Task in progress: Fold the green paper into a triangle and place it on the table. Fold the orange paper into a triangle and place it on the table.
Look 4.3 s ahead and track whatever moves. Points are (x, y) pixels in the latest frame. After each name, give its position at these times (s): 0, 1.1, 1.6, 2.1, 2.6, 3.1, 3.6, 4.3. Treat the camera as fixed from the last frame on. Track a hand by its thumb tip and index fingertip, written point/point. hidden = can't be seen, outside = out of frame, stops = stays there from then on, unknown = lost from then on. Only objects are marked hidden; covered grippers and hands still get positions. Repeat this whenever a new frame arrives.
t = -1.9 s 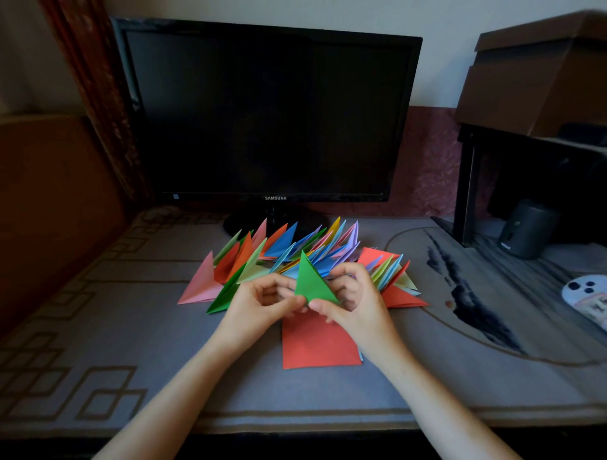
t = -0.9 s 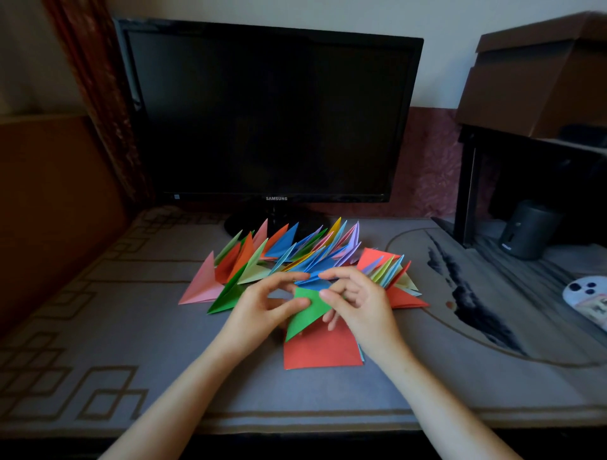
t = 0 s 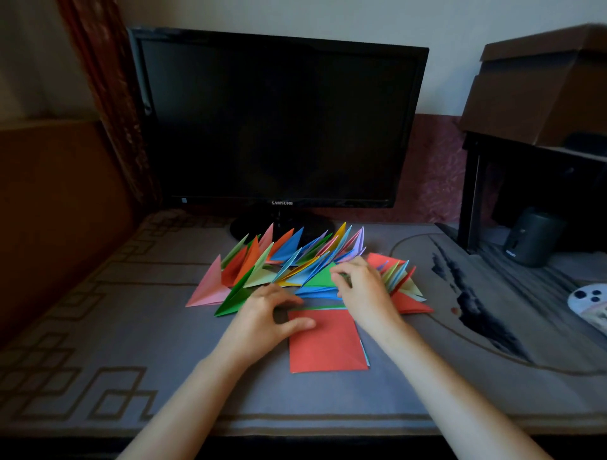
green paper: (323, 277) (326, 263) stops
orange paper: (327, 342) (318, 320) (311, 306) (319, 290) (318, 298) (328, 286) (316, 286) (313, 300)
left hand: (317, 324)/(307, 302) (312, 314)/(304, 281) (300, 298)/(301, 292) (319, 303)/(316, 299) (316, 316)/(306, 308) (283, 275)/(296, 268) (306, 295)/(301, 289) (304, 298)/(307, 288)
right hand: (336, 273)/(330, 277) (326, 299)/(329, 299) (361, 322)/(317, 298) (318, 305)/(325, 303) (322, 310)/(333, 307) (335, 296)/(343, 296) (317, 313)/(323, 289) (341, 307)/(320, 287)

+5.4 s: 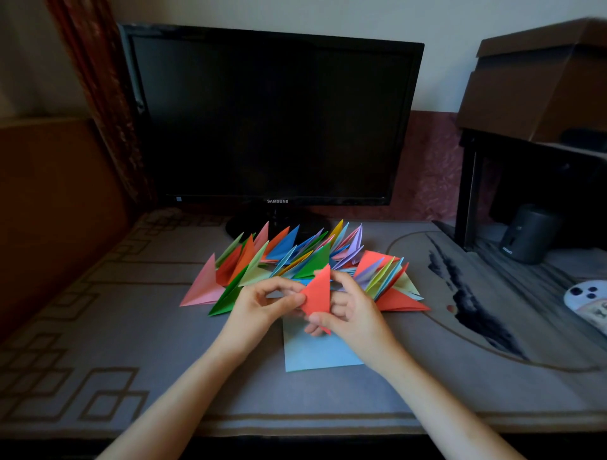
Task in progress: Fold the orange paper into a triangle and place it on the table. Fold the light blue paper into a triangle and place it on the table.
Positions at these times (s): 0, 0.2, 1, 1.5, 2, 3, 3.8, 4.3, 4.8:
orange paper: (318, 295) (303, 298) (322, 285) (318, 285) (319, 262) stops
light blue paper: (318, 349) (318, 349) (318, 349) (318, 349) (316, 334) (302, 291) (308, 293) (322, 288) (307, 293)
left hand: (303, 298)/(306, 292) (293, 284)/(301, 278) (297, 301)/(297, 283) (317, 332)/(306, 303) (317, 331)/(307, 295) (297, 298)/(300, 287) (310, 313)/(305, 303) (272, 266)/(301, 267) (297, 296)/(297, 285)
right hand: (308, 317)/(315, 276) (330, 288)/(330, 261) (352, 283)/(331, 278) (333, 283)/(328, 276) (321, 288)/(318, 276) (339, 324)/(310, 297) (315, 310)/(325, 302) (324, 303)/(328, 295) (342, 284)/(331, 266)

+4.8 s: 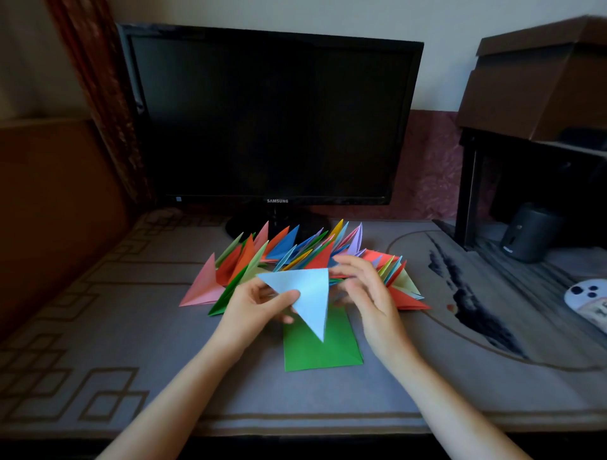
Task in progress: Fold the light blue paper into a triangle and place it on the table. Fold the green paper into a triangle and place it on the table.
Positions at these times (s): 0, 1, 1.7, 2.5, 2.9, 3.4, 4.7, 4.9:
light blue paper: (306, 293) (314, 291) (308, 311) (324, 271) (315, 286) (320, 287) stops
green paper: (322, 347) (322, 347) (322, 347) (322, 347) (322, 347) (316, 336) (308, 299) (310, 284)
left hand: (296, 296)/(297, 284) (310, 311)/(308, 299) (304, 299)/(312, 288) (292, 296)/(297, 283) (317, 336)/(307, 303) (318, 339)/(307, 301) (296, 299)/(300, 289) (301, 286)/(308, 295)
right hand: (342, 283)/(331, 266) (311, 310)/(325, 283) (322, 289)/(322, 269) (353, 268)/(339, 263) (331, 288)/(328, 278) (323, 281)/(318, 257) (329, 316)/(309, 298) (317, 305)/(316, 296)

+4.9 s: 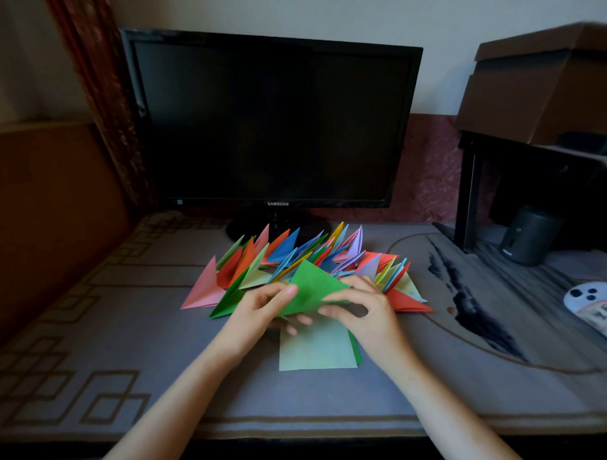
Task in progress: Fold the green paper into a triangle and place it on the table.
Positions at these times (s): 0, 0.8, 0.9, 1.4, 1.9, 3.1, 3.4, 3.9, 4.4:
green paper: (311, 287) (311, 292) (312, 290) (318, 280) (294, 279) (320, 312) (317, 296) (319, 282) (325, 295)
left hand: (301, 289)/(309, 298) (299, 304)/(292, 296) (293, 295)/(294, 291) (306, 297)/(294, 280) (285, 288)/(283, 277) (311, 315)/(319, 303) (316, 322)/(317, 299) (294, 297)/(295, 284) (314, 330)/(304, 305)
right hand: (317, 307)/(317, 299) (323, 310)/(328, 308) (325, 308)/(327, 305) (326, 301)/(326, 295) (319, 301)/(320, 281) (319, 303)/(325, 269) (326, 294)/(323, 283) (346, 281)/(332, 271) (345, 288)/(334, 280)

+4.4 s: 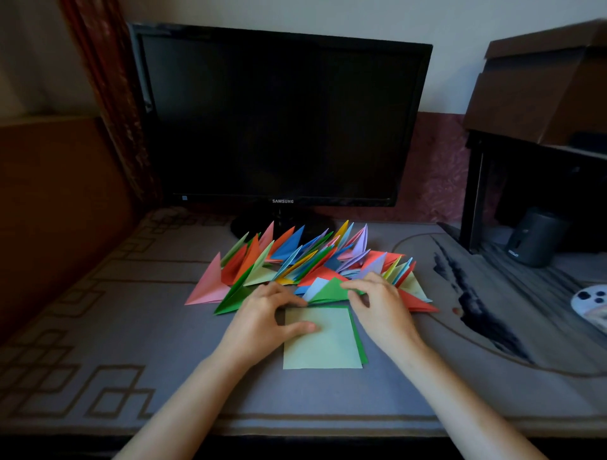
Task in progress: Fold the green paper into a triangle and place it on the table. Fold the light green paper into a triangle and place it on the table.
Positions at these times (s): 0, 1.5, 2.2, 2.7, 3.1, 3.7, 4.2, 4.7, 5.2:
green paper: (331, 293) (342, 300) hidden hidden hidden hidden hidden hidden hidden
light green paper: (322, 340) (316, 338) (317, 344) (319, 323) (313, 304) (318, 292) (314, 294) (326, 284) (317, 289)
left hand: (319, 328)/(309, 303) (314, 330)/(309, 308) (317, 334)/(312, 307) (314, 314)/(305, 281) (300, 302)/(301, 295) (304, 282)/(318, 295) (313, 311)/(303, 305) (271, 269)/(282, 266) (309, 298)/(303, 297)
right hand: (350, 286)/(339, 278) (353, 308)/(348, 310) (312, 332)/(318, 298) (330, 301)/(336, 297) (340, 284)/(331, 274) (317, 305)/(328, 298) (324, 305)/(336, 297) (337, 297)/(346, 294) (312, 311)/(319, 287)

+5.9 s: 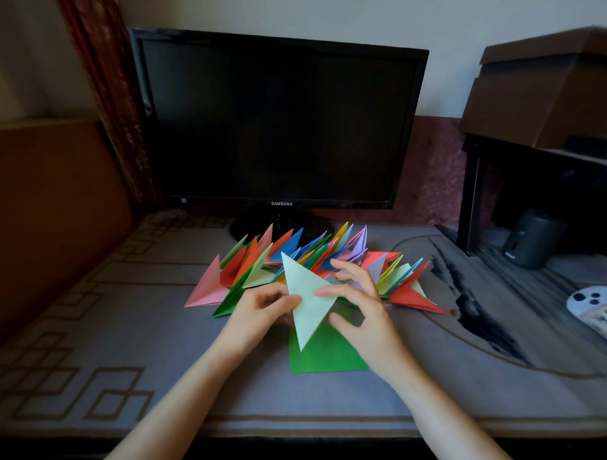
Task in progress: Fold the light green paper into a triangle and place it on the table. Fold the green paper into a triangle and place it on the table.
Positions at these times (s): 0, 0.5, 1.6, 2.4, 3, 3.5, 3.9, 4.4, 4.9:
light green paper: (307, 298) (316, 284) (314, 310) (299, 313) (293, 294) (263, 309) (269, 302) (279, 302) hidden
green paper: (326, 351) (326, 351) (326, 351) (326, 351) (326, 351) (316, 355) (326, 355) (343, 328) (314, 326)
left hand: (299, 298)/(304, 304) (311, 309)/(314, 299) (320, 313)/(317, 304) (299, 288)/(302, 297) (281, 299)/(278, 289) (253, 309)/(246, 296) (269, 320)/(266, 322) (274, 292)/(280, 297) (308, 308)/(307, 293)
right hand: (330, 315)/(314, 296) (319, 301)/(323, 300) (321, 297)/(324, 292) (320, 303)/(320, 307) (343, 296)/(339, 298) (308, 333)/(302, 322) (319, 385)/(308, 334) (346, 321)/(340, 322) (329, 336)/(324, 334)

